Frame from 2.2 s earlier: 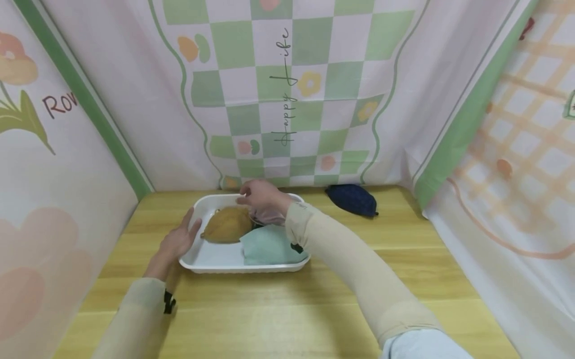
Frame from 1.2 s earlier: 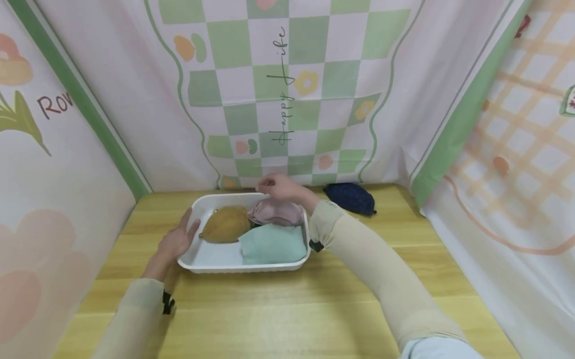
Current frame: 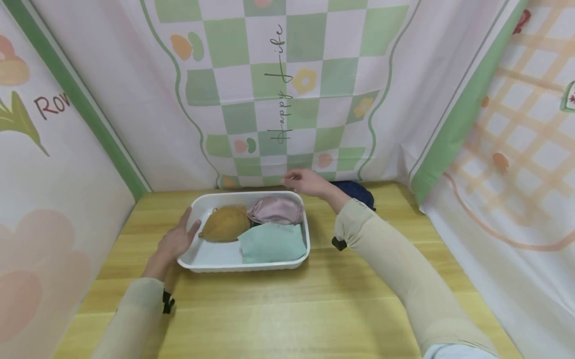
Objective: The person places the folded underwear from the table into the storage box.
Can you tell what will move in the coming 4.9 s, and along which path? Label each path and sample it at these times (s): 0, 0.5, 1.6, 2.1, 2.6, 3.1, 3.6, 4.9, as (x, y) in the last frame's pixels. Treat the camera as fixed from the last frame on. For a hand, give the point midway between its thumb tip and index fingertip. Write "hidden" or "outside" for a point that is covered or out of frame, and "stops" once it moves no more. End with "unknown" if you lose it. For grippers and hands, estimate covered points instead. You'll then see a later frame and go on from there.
right hand: (294, 179) (306, 178) (334, 176) (341, 176) (348, 175) (355, 178) (364, 182) (370, 190)

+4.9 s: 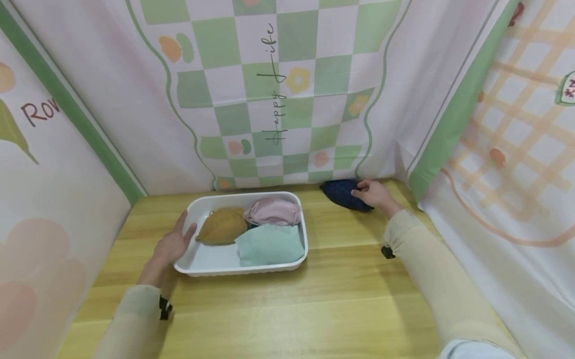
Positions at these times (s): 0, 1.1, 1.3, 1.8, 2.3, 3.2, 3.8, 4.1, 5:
navy blue folded underwear: (348, 194) (344, 195) (343, 197) (343, 198) (345, 199) (345, 197) (341, 194) (335, 192) (318, 188)
right hand: (367, 188) (363, 192) (360, 196) (363, 198) (363, 200) (363, 197) (360, 193) (353, 192) (337, 191)

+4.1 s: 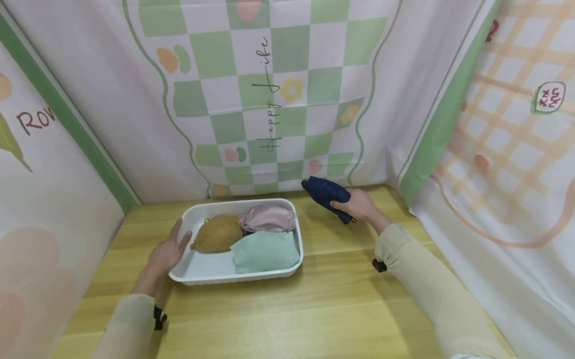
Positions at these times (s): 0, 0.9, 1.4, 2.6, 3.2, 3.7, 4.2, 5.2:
navy blue folded underwear: (329, 197) (312, 194) (302, 193) (275, 196) (260, 198) (249, 200) (236, 205) (224, 211)
right hand: (346, 197) (331, 196) (321, 197) (294, 197) (279, 199) (272, 205) (263, 209) (249, 212)

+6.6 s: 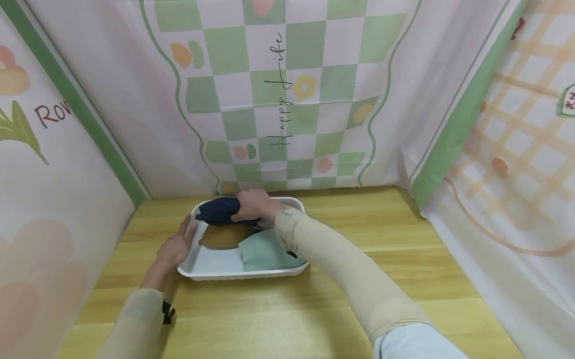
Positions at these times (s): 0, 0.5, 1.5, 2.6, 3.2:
navy blue folded underwear: (225, 211) (227, 221) (232, 223) stops
left hand: (202, 219) (202, 219) (204, 217) (212, 211) (238, 223)
right hand: (248, 212) (245, 211) (261, 206) (271, 218) (283, 234)

